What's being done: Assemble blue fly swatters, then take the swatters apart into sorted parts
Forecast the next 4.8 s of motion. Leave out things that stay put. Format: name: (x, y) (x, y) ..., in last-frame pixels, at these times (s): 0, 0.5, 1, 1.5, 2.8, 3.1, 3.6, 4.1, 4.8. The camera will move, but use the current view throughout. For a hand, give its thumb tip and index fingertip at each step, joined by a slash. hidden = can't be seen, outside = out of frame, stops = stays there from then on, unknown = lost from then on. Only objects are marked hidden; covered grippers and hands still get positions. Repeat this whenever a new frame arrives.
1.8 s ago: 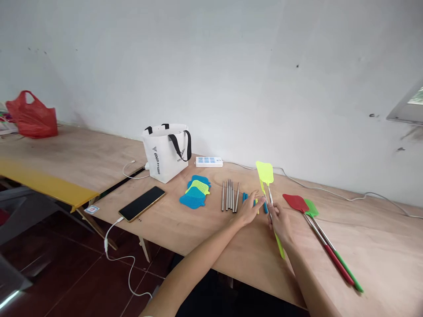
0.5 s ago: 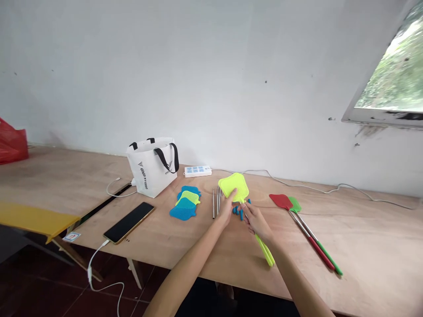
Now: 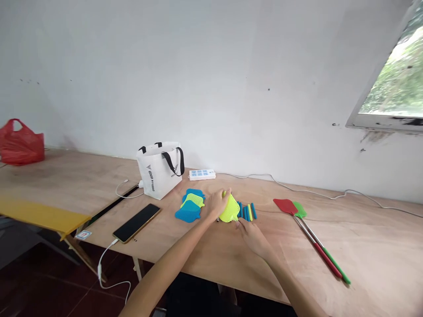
pair of yellow swatter heads: (229, 209) (223, 202) (191, 205) (181, 210) stops
pair of metal swatter rods: (241, 225) (232, 222) (236, 239) (244, 214) (200, 189) (215, 196) (216, 204) (219, 203) (218, 200)
pair of yellow handle grips: (265, 266) (261, 277) (273, 298) (254, 252) (252, 238) (275, 212) (254, 215) (263, 210) (257, 213)
left hand: (230, 189)/(225, 199) (219, 178)/(217, 191) (189, 188)/(189, 191) (233, 213)/(239, 222) (205, 181)/(205, 190) (216, 200)/(218, 201) (218, 201)/(219, 196) (225, 205)/(225, 203) (228, 196)/(228, 200)
right hand: (238, 223)/(237, 231) (232, 225)/(232, 236) (232, 236)/(235, 246) (239, 204)/(235, 208) (251, 247)/(251, 260) (274, 215)/(275, 219) (262, 223)/(262, 218) (268, 215)/(270, 220) (303, 228)/(305, 228)

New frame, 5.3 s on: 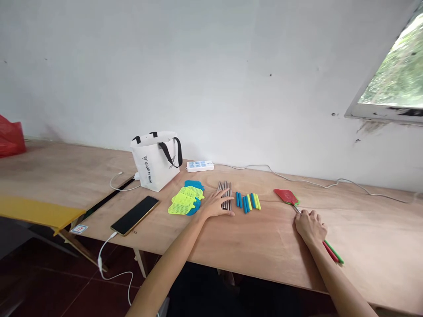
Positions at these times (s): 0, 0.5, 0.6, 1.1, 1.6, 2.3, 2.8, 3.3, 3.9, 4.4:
red and green swatter heads: (286, 196) (282, 196) (282, 196) (274, 190) (255, 186) (222, 251) (177, 209) (186, 205) stops
pair of metal swatter rods: (305, 219) (300, 217) (297, 211) (285, 203) (274, 210) (265, 246) (347, 233) (295, 216) (242, 204) (243, 196)
red and green handle grips: (332, 251) (329, 248) (328, 248) (320, 246) (309, 244) (302, 239) hidden hidden hidden (255, 220)
left hand: (234, 216)/(235, 198) (237, 211)/(235, 197) (236, 208)/(234, 196) (238, 204)/(235, 198) (229, 191)/(236, 193) (222, 246)/(218, 259) (180, 208)/(179, 206) (201, 199)/(198, 188) (256, 225)/(261, 215) (250, 203)/(254, 209)
right hand: (300, 214)/(301, 214) (296, 211)/(297, 212) (295, 211)/(293, 210) (282, 204)/(282, 207) (270, 208)/(266, 203) (259, 245)/(255, 250) (348, 244)/(348, 244) (296, 222)/(291, 227) (250, 219)/(244, 207) (257, 229)/(252, 224)

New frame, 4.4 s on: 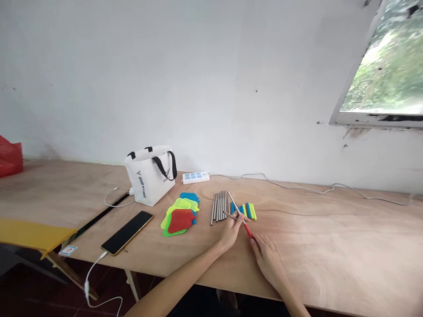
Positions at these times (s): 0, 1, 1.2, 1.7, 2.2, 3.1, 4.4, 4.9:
pair of metal swatter rods: (236, 208) (240, 205) (235, 206) (239, 216) (233, 220) (208, 207) (213, 212) hidden
red and green handle grips: (249, 232) (248, 237) (246, 238) (250, 252) (248, 242) (259, 216) stops
left hand: (244, 214)/(248, 220) (248, 211)/(252, 220) (242, 206)/(245, 216) (239, 204)/(243, 219) (226, 198)/(231, 212) (215, 200)/(211, 195) (220, 207)/(222, 204) (220, 207)/(222, 204)
right hand: (253, 242)/(248, 236) (250, 240)/(246, 232) (248, 240)/(242, 233) (247, 239)/(246, 242) (244, 241)/(244, 250) (261, 205)/(263, 204) (250, 222)/(256, 208) (257, 223)/(254, 214)

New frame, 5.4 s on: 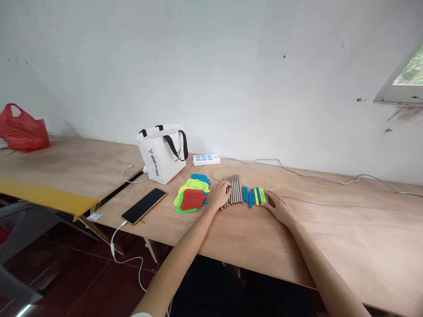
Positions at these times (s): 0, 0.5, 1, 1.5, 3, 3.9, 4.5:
right hand: (263, 202)/(263, 192) (250, 201)/(251, 189) (249, 200)/(249, 191) (240, 193)/(239, 192) (245, 194)/(245, 193) (242, 196)/(242, 193) (237, 199)/(234, 192)

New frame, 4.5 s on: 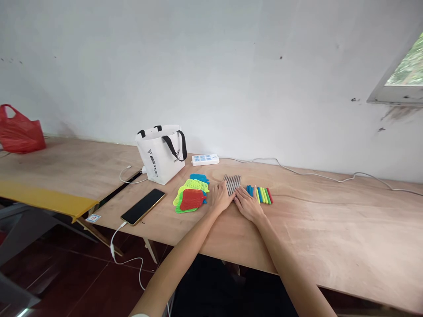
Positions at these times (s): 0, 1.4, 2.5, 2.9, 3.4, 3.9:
bundle of metal rods: (232, 186) (232, 183) (224, 175) stops
left hand: (233, 193)/(226, 182) (230, 189)/(231, 178) (225, 180)/(226, 177) unknown

